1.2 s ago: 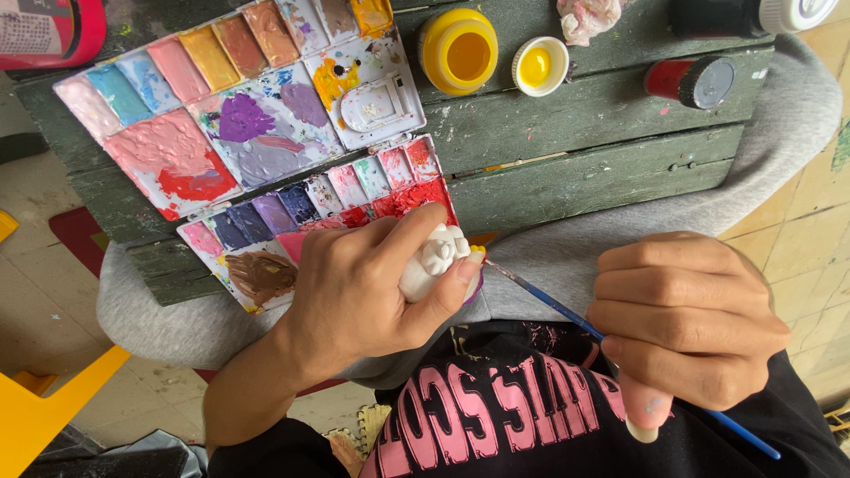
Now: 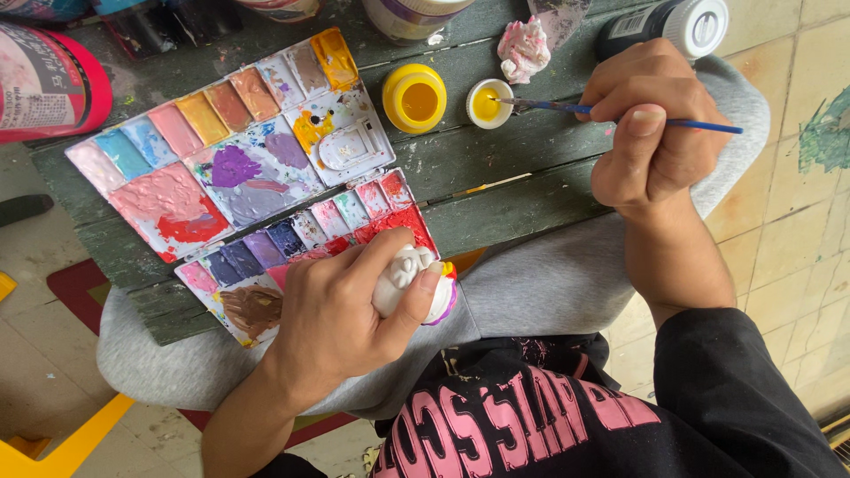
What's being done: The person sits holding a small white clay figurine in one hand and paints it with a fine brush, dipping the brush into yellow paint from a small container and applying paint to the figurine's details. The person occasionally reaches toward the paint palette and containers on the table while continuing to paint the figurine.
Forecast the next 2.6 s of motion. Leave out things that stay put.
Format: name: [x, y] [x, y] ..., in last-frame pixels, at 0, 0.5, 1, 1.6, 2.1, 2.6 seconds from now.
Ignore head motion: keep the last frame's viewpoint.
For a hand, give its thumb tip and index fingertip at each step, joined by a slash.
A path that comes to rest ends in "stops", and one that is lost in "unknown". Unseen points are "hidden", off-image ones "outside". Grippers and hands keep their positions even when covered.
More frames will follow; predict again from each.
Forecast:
fine blue paintbrush: [619, 114] [637, 125] [678, 174] [629, 297] [612, 295] [607, 295]
right hand: [650, 108]/[622, 94] [690, 138]/[656, 115] [810, 125]/[713, 160] [709, 333]/[625, 291] [671, 331]/[598, 294] [665, 332]/[593, 289]

